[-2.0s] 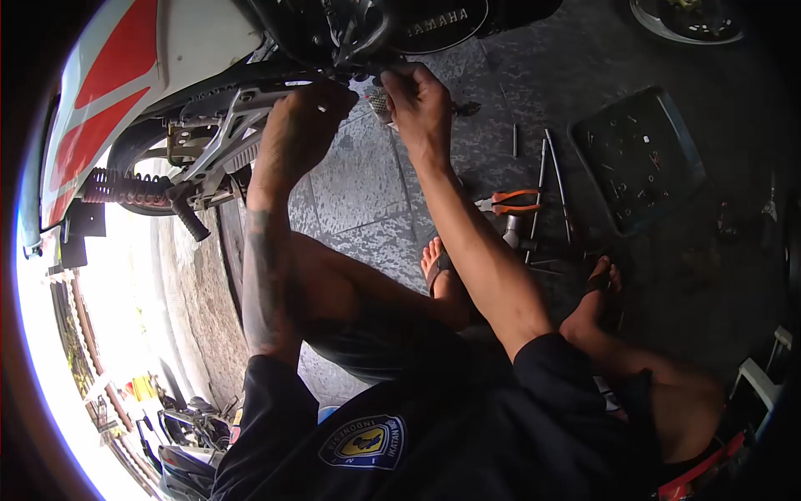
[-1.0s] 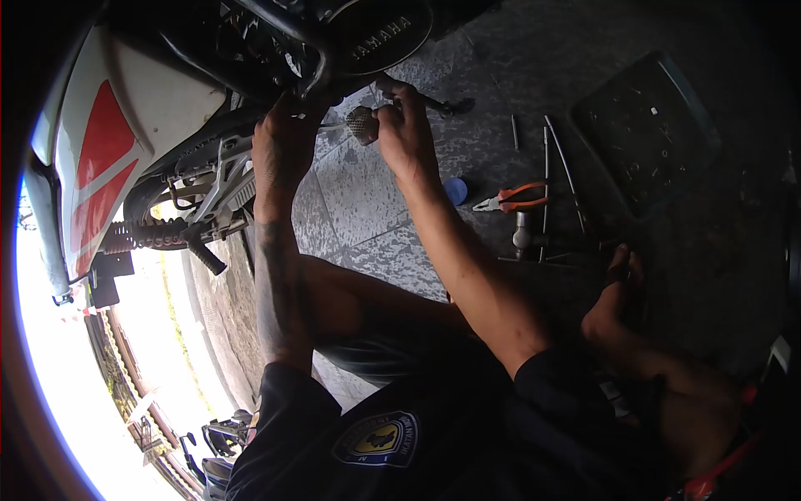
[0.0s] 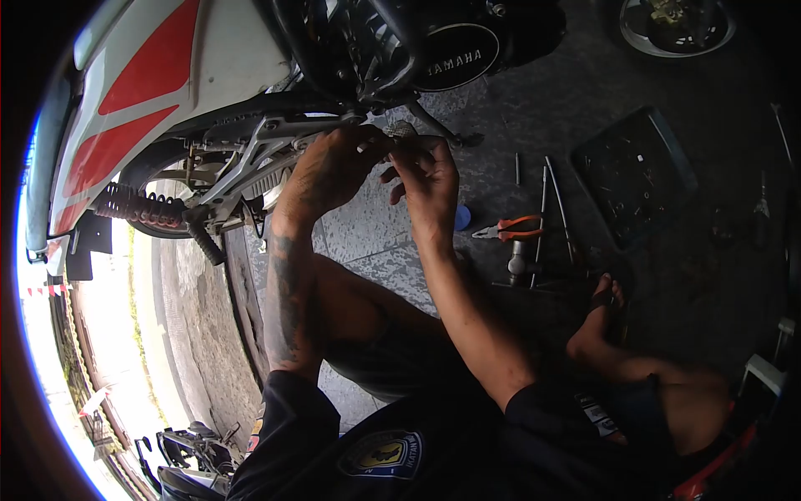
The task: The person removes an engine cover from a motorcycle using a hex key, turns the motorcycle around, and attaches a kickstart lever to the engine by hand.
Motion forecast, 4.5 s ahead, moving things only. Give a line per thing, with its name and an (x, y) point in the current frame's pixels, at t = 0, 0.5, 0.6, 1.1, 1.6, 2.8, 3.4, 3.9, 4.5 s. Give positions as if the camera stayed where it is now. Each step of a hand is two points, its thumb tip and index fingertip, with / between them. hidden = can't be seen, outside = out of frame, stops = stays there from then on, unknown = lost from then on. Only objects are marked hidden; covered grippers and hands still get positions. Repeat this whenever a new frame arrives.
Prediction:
small metal bolt: (389, 145) (385, 147) (394, 137) (384, 106) (381, 105) (399, 105) (502, 150) (495, 168) (526, 159)
left hand: (378, 146)/(381, 138) (372, 141)/(379, 136) (357, 140)/(365, 138) (354, 125)/(355, 127) (358, 128)/(356, 128) (352, 126)/(353, 122) (394, 140)/(388, 131) (465, 158)/(458, 145) (470, 152)/(463, 143)
right hand: (397, 150)/(405, 143) (392, 153)/(400, 143) (392, 148)/(403, 140) (391, 106)/(408, 102) (384, 105)/(405, 98) (391, 109)/(415, 104) (492, 148)/(498, 139) (497, 172)/(491, 170) (527, 166)/(528, 156)

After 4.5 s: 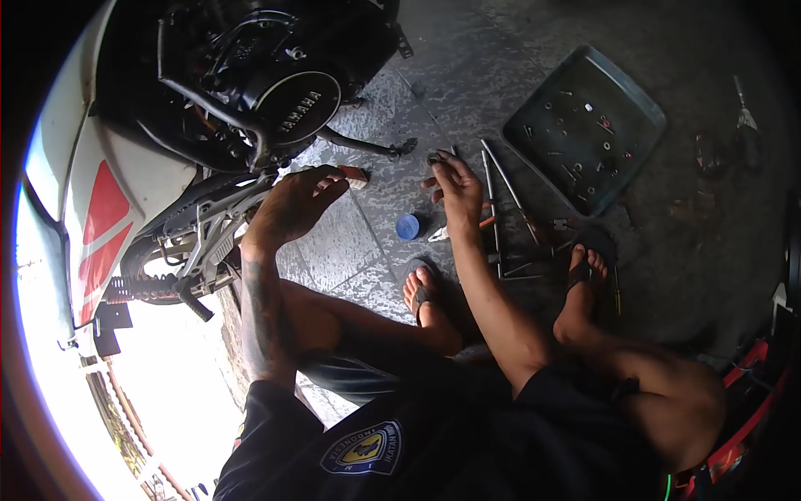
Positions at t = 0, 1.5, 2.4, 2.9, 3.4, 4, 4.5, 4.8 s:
small metal bolt: (434, 158) hidden (291, 161) (290, 158) (290, 159) (284, 156) stops
left hand: (345, 183)/(345, 174) (272, 166)/(258, 165) (271, 174)/(285, 162) (284, 187)/(283, 162) (268, 176)/(279, 162) (291, 176)/(286, 158) (291, 180)/(283, 157) (278, 173)/(281, 157)
right hand: (436, 165)/(437, 154) (284, 151)/(293, 146) (296, 158)/(292, 145) (294, 161)/(289, 146) (293, 164)/(289, 153) stops

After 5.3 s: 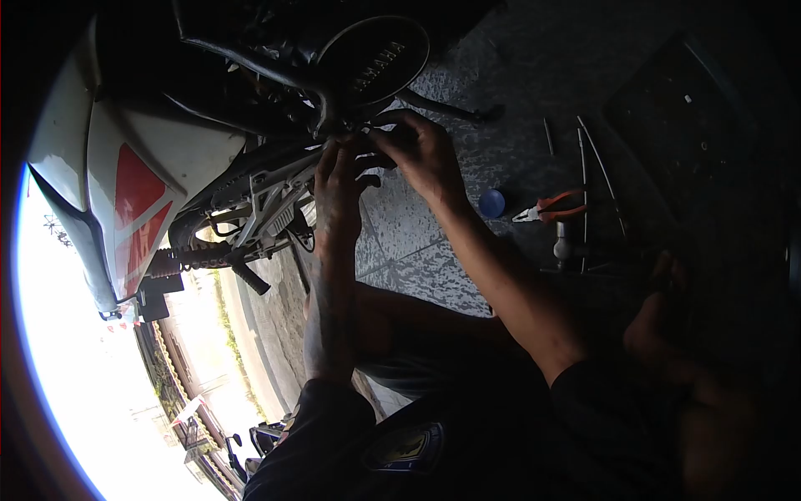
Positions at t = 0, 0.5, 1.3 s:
left hand: (362, 142)/(370, 133) (355, 136)/(366, 132) (353, 156)/(351, 137)
right hand: (374, 133)/(376, 127) (375, 130)/(375, 130) (379, 157)/(384, 139)

